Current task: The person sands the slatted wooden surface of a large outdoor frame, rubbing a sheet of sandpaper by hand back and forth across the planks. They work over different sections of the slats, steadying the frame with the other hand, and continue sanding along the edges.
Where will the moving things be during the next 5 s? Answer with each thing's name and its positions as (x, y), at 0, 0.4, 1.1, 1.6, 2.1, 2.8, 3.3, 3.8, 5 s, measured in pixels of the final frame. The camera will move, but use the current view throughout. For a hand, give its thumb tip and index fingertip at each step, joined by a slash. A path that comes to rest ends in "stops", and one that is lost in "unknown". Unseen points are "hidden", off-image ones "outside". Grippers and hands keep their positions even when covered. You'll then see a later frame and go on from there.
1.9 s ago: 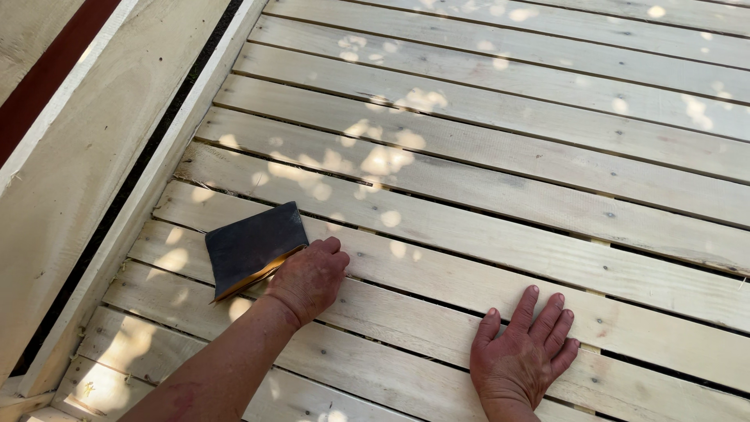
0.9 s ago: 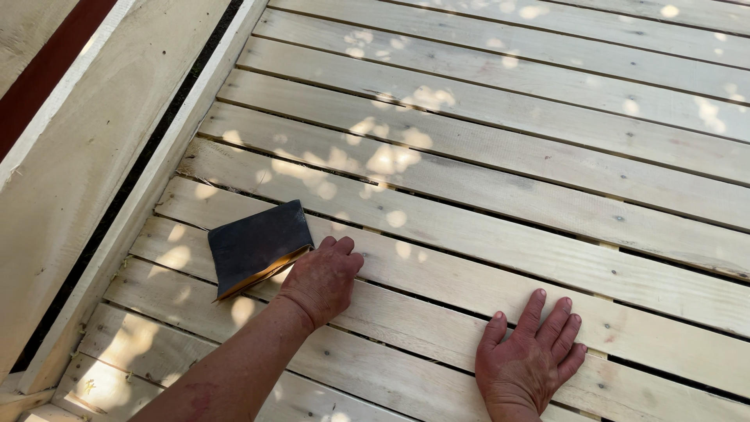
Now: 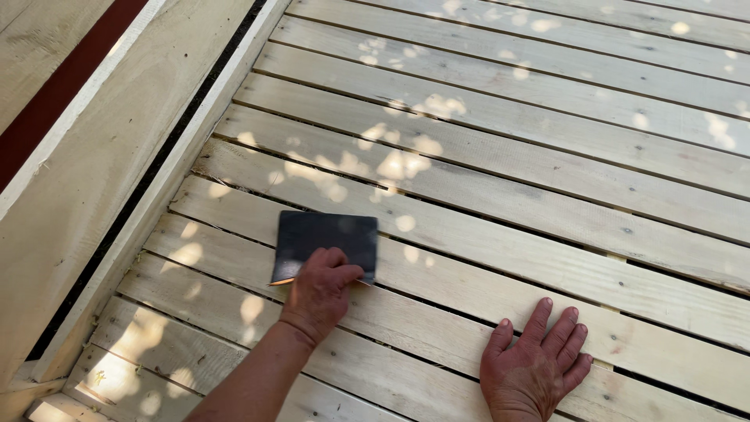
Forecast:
dark gray sandpaper sheet: (326, 247) (351, 246) (314, 234) (338, 245) (314, 239) (419, 265) (379, 255) (302, 229) (323, 270)
left hand: (349, 281)/(363, 279) (357, 289)/(369, 287) (324, 278)/(333, 279) (353, 289)/(361, 289) (333, 277)/(340, 278) (436, 317)/(443, 321) (393, 299)/(403, 302) (320, 265)/(328, 267) (349, 298)/(353, 253)

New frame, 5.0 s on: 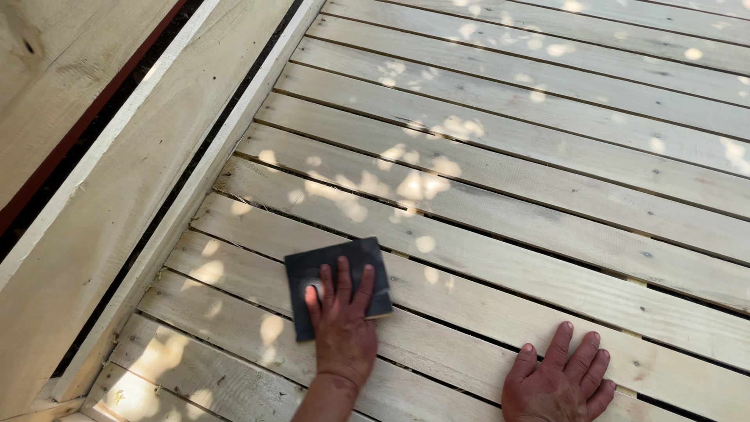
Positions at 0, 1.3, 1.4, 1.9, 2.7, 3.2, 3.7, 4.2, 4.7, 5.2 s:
dark gray sandpaper sheet: (337, 287) (553, 401) outside (569, 398) outside outside (461, 341) (474, 359) (409, 408) outside
left hand: (362, 315)/(367, 270) outside/(597, 379) outside outside/(607, 368) outside outside (477, 388)/(490, 322) (507, 382)/(517, 342) (449, 411)/(446, 370) outside
right hand: (527, 345)/(571, 326) outside outside outside outside outside outside outside outside outside

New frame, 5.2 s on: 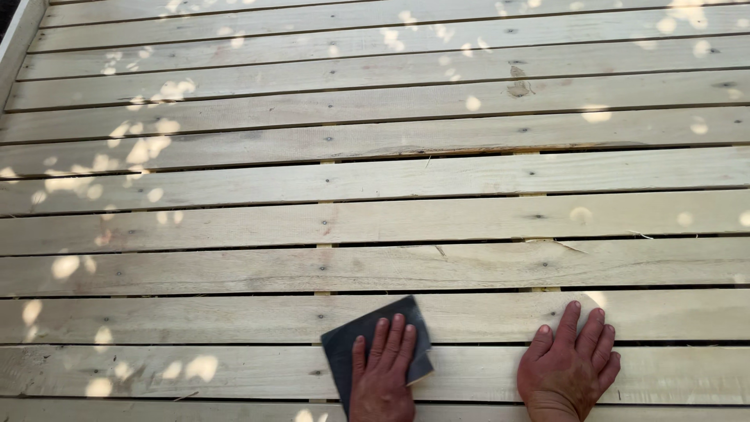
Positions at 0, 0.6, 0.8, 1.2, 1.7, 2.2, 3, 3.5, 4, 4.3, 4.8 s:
dark gray sandpaper sheet: (376, 352) (395, 351) (231, 377) (533, 360) (508, 350) (525, 369) (507, 344) (558, 316) (499, 312) (377, 327) (454, 323)
left hand: (400, 371)/(405, 327) (418, 373)/(423, 328) (282, 351)/(257, 322) (547, 387)/(560, 345) (532, 368)/(536, 325) (541, 397)/(558, 355) (515, 376)/(544, 334) (571, 358)/(593, 324) (507, 337)/(523, 337) (394, 347)/(409, 345) (468, 346)/(481, 349)
right hand: (543, 328)/(576, 304) (551, 332)/(563, 301) (646, 347)/(672, 324) (644, 357)/(665, 329) (639, 363)/(660, 331) (627, 366)/(653, 335) (636, 372)/(659, 340) (640, 375)/(665, 342) (646, 374)/(670, 342) (646, 374)/(670, 344) (661, 393)/(678, 352)

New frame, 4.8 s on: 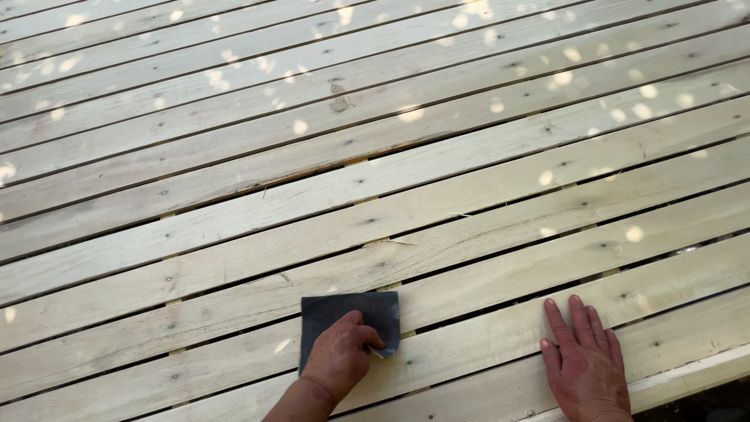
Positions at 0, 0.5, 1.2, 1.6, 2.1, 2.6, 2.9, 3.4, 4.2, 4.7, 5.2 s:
dark gray sandpaper sheet: (349, 331) (434, 303) (424, 305) (508, 281) (477, 289) (427, 304) (591, 259) (434, 292) (488, 287) (398, 313) (320, 312)
left hand: (365, 349)/(378, 348) (453, 327)/(464, 324) (443, 328)/(455, 325) (529, 303)/(541, 299) (499, 308)/(511, 306) (444, 318)/(459, 317) (618, 275)/(627, 270) (460, 313)/(460, 267) (509, 310)/(513, 263) (428, 317)/(418, 268) (353, 285)/(325, 260)
right hand: (543, 340)/(549, 300) (549, 341)/(559, 308) (549, 349)/(552, 308) (551, 352)/(558, 310) (543, 353)/(555, 311) (616, 332)/(603, 291) (635, 321)/(641, 280) (629, 321)/(637, 283) (639, 319)/(649, 278) (639, 308)/(651, 270) (537, 260)/(574, 229)

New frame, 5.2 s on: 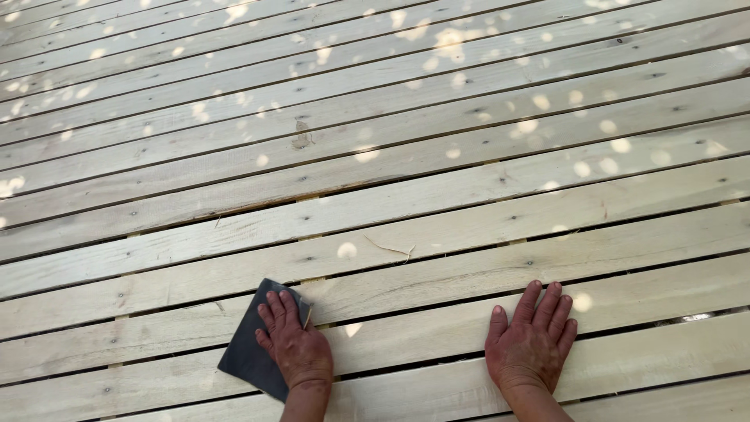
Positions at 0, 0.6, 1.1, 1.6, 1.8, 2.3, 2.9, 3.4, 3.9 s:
dark gray sandpaper sheet: (267, 339) (260, 330) (269, 301) (284, 302) (288, 361) (312, 352) (381, 336) (408, 342) (426, 310)
left hand: (306, 314)/(281, 287) (296, 310)/(279, 281) (306, 296)/(300, 260) (318, 301)/(313, 269) (322, 356)/(317, 317) (347, 352)/(342, 312) (406, 356)/(416, 308) (437, 353)/(445, 308) (452, 332)/(462, 288)
right hand: (499, 310)/(541, 281) (498, 318)/(544, 291) stops

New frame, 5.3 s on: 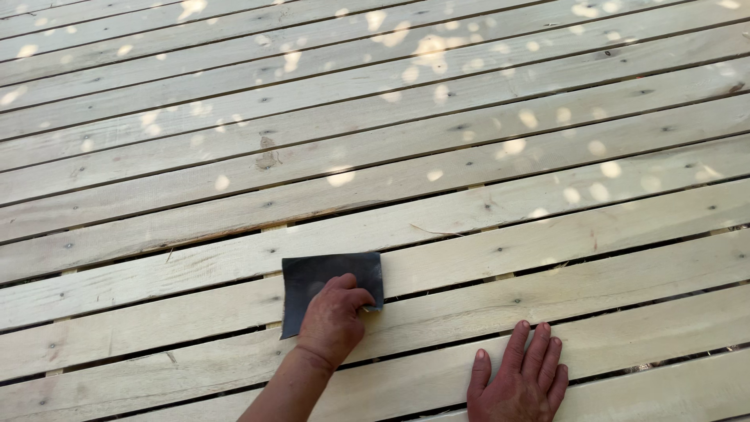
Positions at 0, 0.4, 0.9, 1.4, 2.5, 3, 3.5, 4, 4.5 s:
dark gray sandpaper sheet: (332, 291) (339, 293) (371, 283) (390, 278) (362, 287) (393, 280) (320, 295) (246, 306) (206, 312)
left hand: (357, 311)/(373, 307) (368, 311)/(382, 309) (398, 299)/(411, 301) (415, 291)/(429, 294) (384, 307)/(401, 302) (417, 303)/(431, 299) (346, 314)/(361, 310) (271, 325)/(290, 318) (226, 329)/(252, 321)

